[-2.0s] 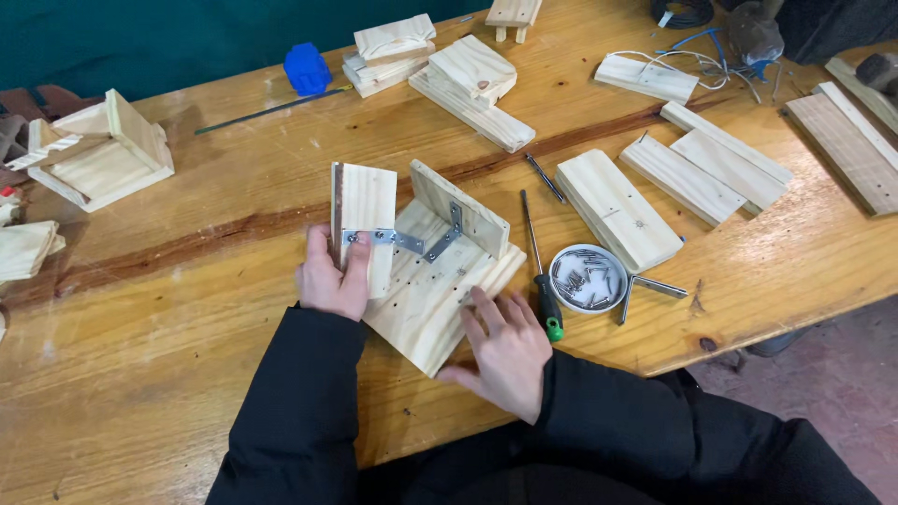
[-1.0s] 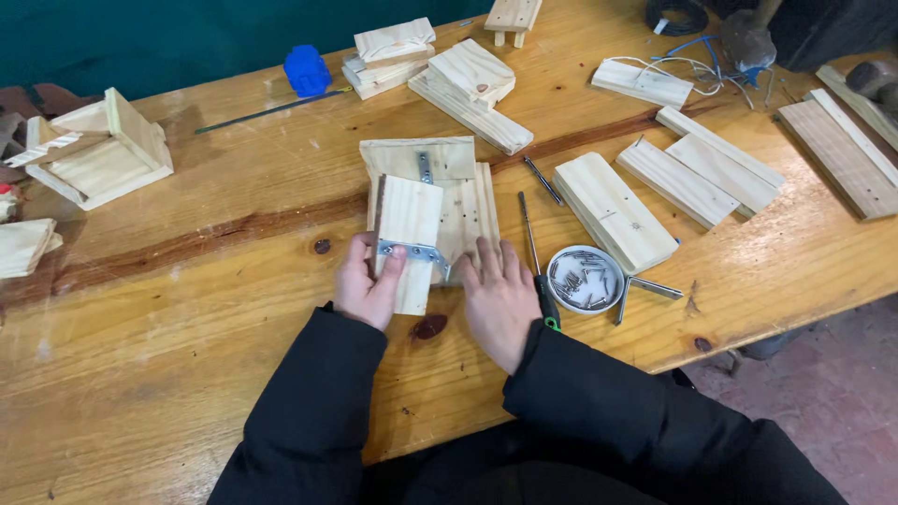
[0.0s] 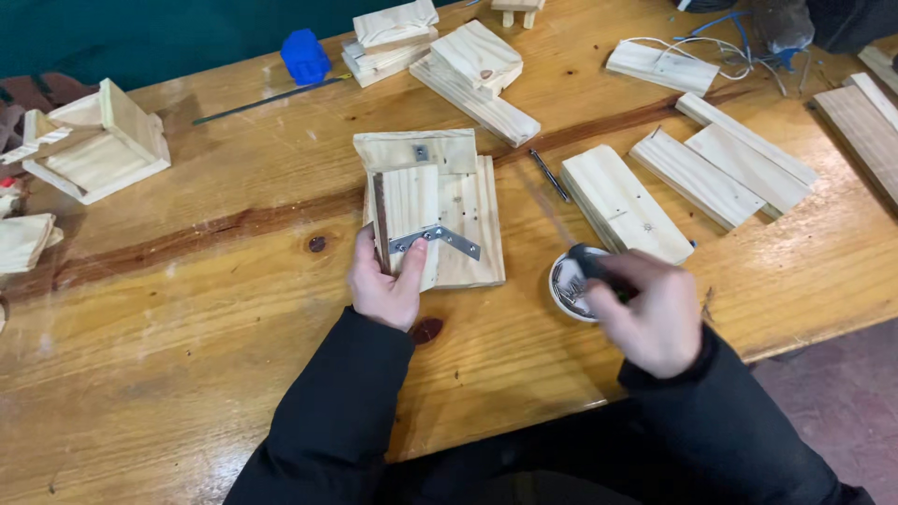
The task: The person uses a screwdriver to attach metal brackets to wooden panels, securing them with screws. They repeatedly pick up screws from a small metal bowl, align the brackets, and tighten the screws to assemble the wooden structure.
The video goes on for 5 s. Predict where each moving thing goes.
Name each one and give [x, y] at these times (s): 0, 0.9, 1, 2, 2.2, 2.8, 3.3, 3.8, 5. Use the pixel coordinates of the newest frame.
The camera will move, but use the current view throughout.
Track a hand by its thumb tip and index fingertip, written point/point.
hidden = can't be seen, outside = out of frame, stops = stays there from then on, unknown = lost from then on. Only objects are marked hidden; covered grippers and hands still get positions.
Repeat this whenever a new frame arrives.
small wooden panel with a dark edge: [407, 222] [382, 216] [386, 218] [390, 219] [394, 220] [391, 220] stops
metal angle bracket: [436, 231] [411, 224] [412, 224] [415, 231] stops
screwdriver with black and green handle: [577, 251] [537, 285] [538, 285] [536, 286] [536, 290] [534, 287] [536, 286] [541, 284] [534, 290]
small metal screw: [400, 245] [385, 249] [389, 249] [391, 249] [393, 247] [386, 239] [385, 243] stops
left hand: [420, 239]/[393, 223] [396, 235]/[367, 214] [396, 238]/[367, 216] [402, 243]/[380, 217] [404, 243]/[385, 219] [398, 241]/[390, 229] [396, 245]/[389, 244] [401, 246]/[391, 235] [393, 245]/[383, 231]
right hand: [586, 285]/[590, 267] [554, 298]/[551, 291] [553, 298]/[550, 288] [552, 297]/[543, 282] [559, 297]/[544, 284] [548, 302]/[550, 276] [552, 298]/[554, 281] [560, 296]/[563, 280] [556, 298]/[551, 289]

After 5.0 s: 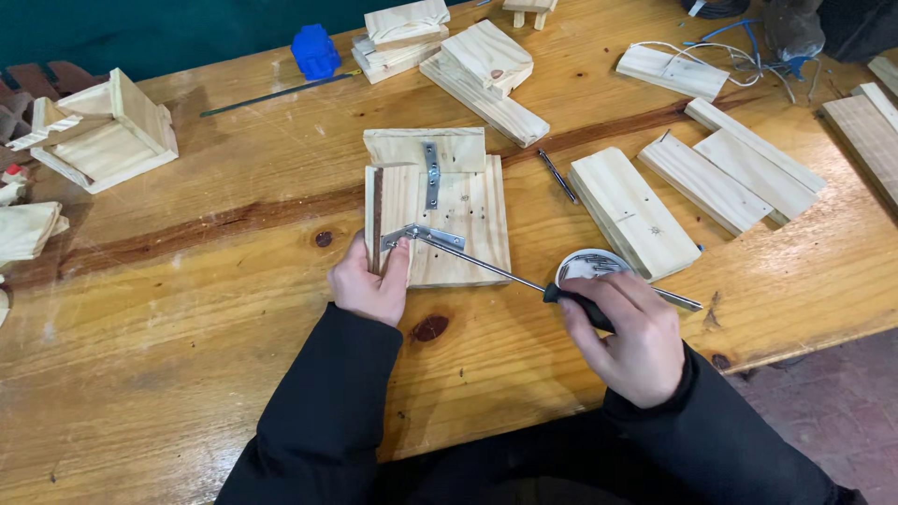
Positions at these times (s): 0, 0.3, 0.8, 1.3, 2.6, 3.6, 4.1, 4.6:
small wooden panel with a dark edge: [394, 219] [392, 219] [389, 219] [384, 219] [379, 222] [438, 243] stops
metal angle bracket: [418, 230] [418, 230] [419, 230] [413, 229] [414, 231] [457, 259] [453, 266] [460, 261]
screwdriver with black and green handle: [542, 289] [541, 292] [545, 293] [539, 300] [554, 295] [507, 212] stops
small metal screw: [389, 241] [387, 241] [385, 243] [379, 244] [374, 247] [424, 267] [432, 272] [429, 265]
left hand: [400, 242]/[391, 228] [400, 242]/[390, 230] [401, 240]/[392, 232] [396, 240]/[384, 230] [399, 240]/[386, 234] [443, 265]/[431, 265] stops
right hand: [563, 298]/[558, 288] [555, 304]/[557, 287] [559, 305]/[559, 294] [551, 312]/[550, 292] [550, 305]/[567, 295] [486, 269]/[485, 265] [469, 268]/[467, 271] [484, 274]/[480, 281]

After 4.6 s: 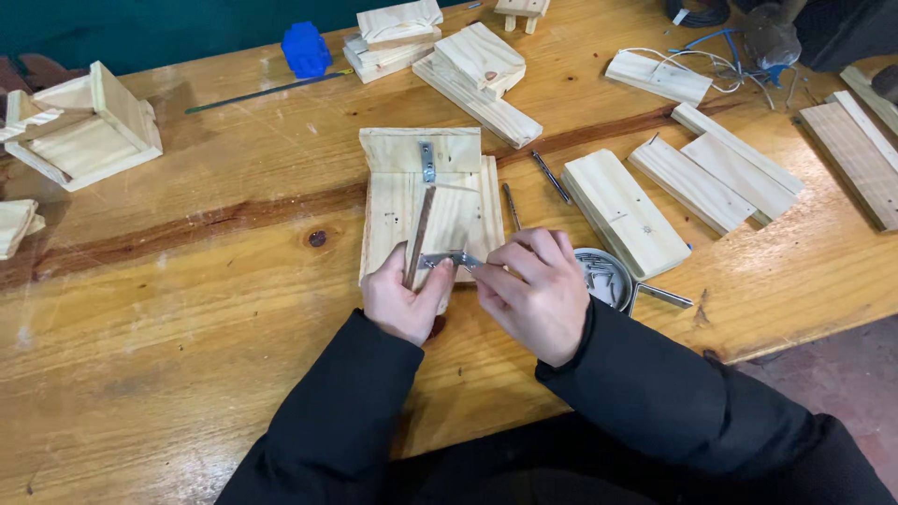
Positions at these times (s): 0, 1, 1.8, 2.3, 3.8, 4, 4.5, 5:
small wooden panel with a dark edge: [443, 241] [423, 233] [425, 233] [408, 227] [399, 222] stops
metal angle bracket: [460, 258] [449, 244] [446, 250] [433, 239] [419, 240] stops
screwdriver with black and green handle: [512, 210] [532, 270] [572, 272] [562, 297] [544, 287] stops
small metal screw: [429, 262] [414, 252] [415, 253] [409, 250] [392, 247] stops
left hand: [450, 262]/[437, 261] [427, 249]/[420, 245] [426, 252]/[420, 243] [416, 244]/[403, 230] [401, 252]/[383, 229] stops
right hand: [486, 271]/[482, 278] [520, 316]/[536, 277] [598, 292]/[592, 280] [589, 309]/[579, 302] [562, 297]/[558, 287] [565, 292]/[556, 290] [566, 299]/[559, 299] [569, 295]/[559, 283]

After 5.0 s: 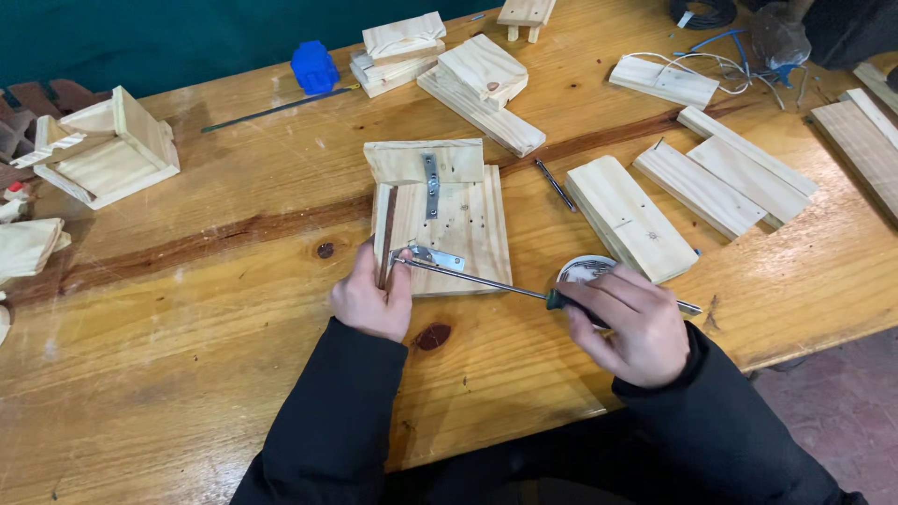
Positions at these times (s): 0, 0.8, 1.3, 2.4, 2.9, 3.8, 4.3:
small wooden panel with a dark edge: [401, 236] [404, 238] [403, 237] [404, 238] [406, 239] [403, 240] [423, 251]
metal angle bracket: [421, 252] [424, 255] [423, 254] [425, 255] [425, 254] [429, 256] [444, 266]
screwdriver with black and green handle: [543, 296] [546, 301] [546, 298] [552, 293] [552, 294] [552, 314] [544, 272]
left hand: [406, 259]/[387, 243] [408, 262]/[389, 244] [404, 261]/[387, 243] [407, 258]/[389, 243] [410, 260]/[391, 244] [408, 256]/[399, 246] [421, 263]/[422, 262]
right hand: [568, 306]/[559, 293] [564, 310]/[560, 300] [580, 297]/[565, 295] [569, 308]/[573, 286] [569, 304]/[572, 290] [564, 325]/[552, 309] [540, 288]/[554, 278]

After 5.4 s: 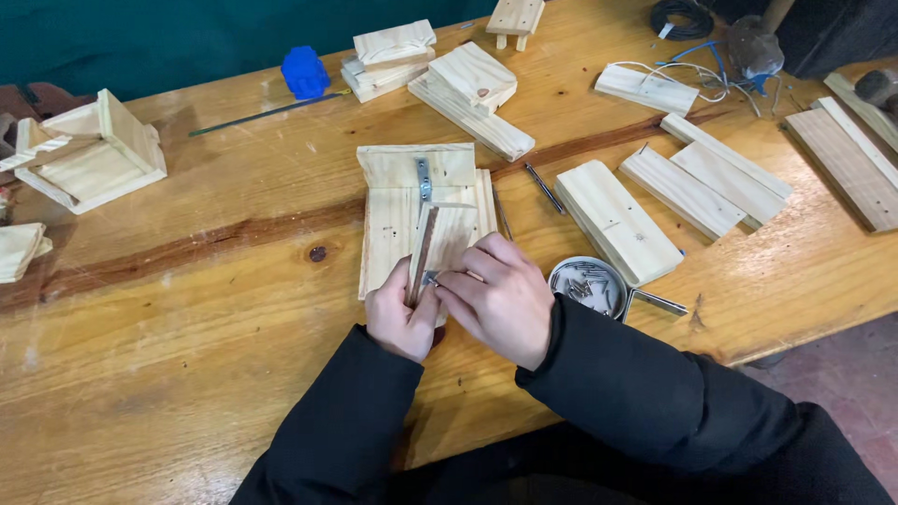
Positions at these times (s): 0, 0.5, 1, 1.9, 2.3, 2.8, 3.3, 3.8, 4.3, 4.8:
small wooden panel with a dark edge: [445, 250] [439, 263] [449, 267] [462, 326] [461, 335] [468, 338] [478, 336] stops
metal angle bracket: [429, 278] [461, 281] [468, 284] [552, 271] [567, 275] [569, 277] [568, 310] [648, 294] stops
small metal screw: [434, 281] [523, 274] [568, 295] hidden hidden hidden hidden hidden hidden hidden
left hand: [428, 287]/[434, 268] [440, 278]/[439, 272] [451, 279]/[445, 288] [468, 330]/[457, 301] [462, 334]/[452, 297] [467, 336]/[463, 304] [508, 327]/[496, 300] [623, 341]/[621, 339] [634, 350]/[618, 331] [620, 350]/[612, 341]
right hand: [436, 284]/[442, 285] [529, 281]/[533, 277] [572, 293]/[572, 292] [575, 297]/[574, 289] [597, 299]/[593, 293] [600, 298]/[598, 296] [597, 325]/[592, 322] [683, 313]/[684, 308] [678, 309]/[692, 313] [667, 316]/[677, 315]

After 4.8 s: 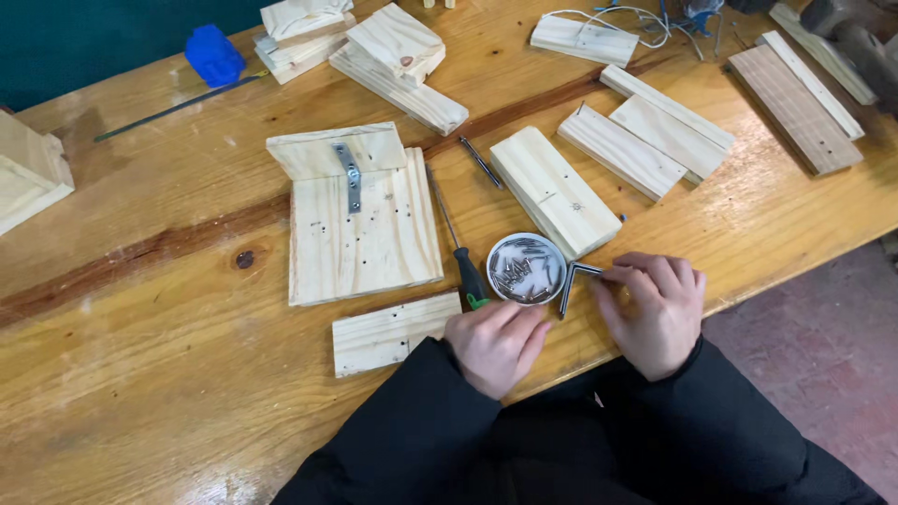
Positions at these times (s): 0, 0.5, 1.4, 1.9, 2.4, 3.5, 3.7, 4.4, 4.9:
small wooden panel with a dark edge: [397, 334] [397, 329] [418, 317] [582, 195] [565, 185] [549, 184] stops
wooden base with bracketed upright panel: [359, 215] [359, 215] [359, 215] [359, 215] [359, 215] [345, 225] [344, 246] [374, 303] [374, 299]
screwdriver with black and green handle: [459, 247] [459, 247] [459, 247] [459, 247] [459, 247] [459, 247] [459, 247] [446, 243] [447, 228]
left hand: [547, 324]/[540, 315] [397, 364]/[362, 307] [403, 343]/[377, 292] [551, 306]/[529, 249] [545, 307]/[520, 257] [349, 296]/[327, 275] [356, 321]/[325, 296] [347, 303]/[327, 271] [354, 300]/[346, 281]
right hand: [599, 280]/[607, 279] [455, 359]/[449, 308] [480, 343]/[468, 278] [578, 239]/[629, 193] [569, 239]/[619, 200] [437, 282]/[438, 277] [443, 296]/[446, 292] [462, 288]/[466, 267] [471, 259]/[469, 243]

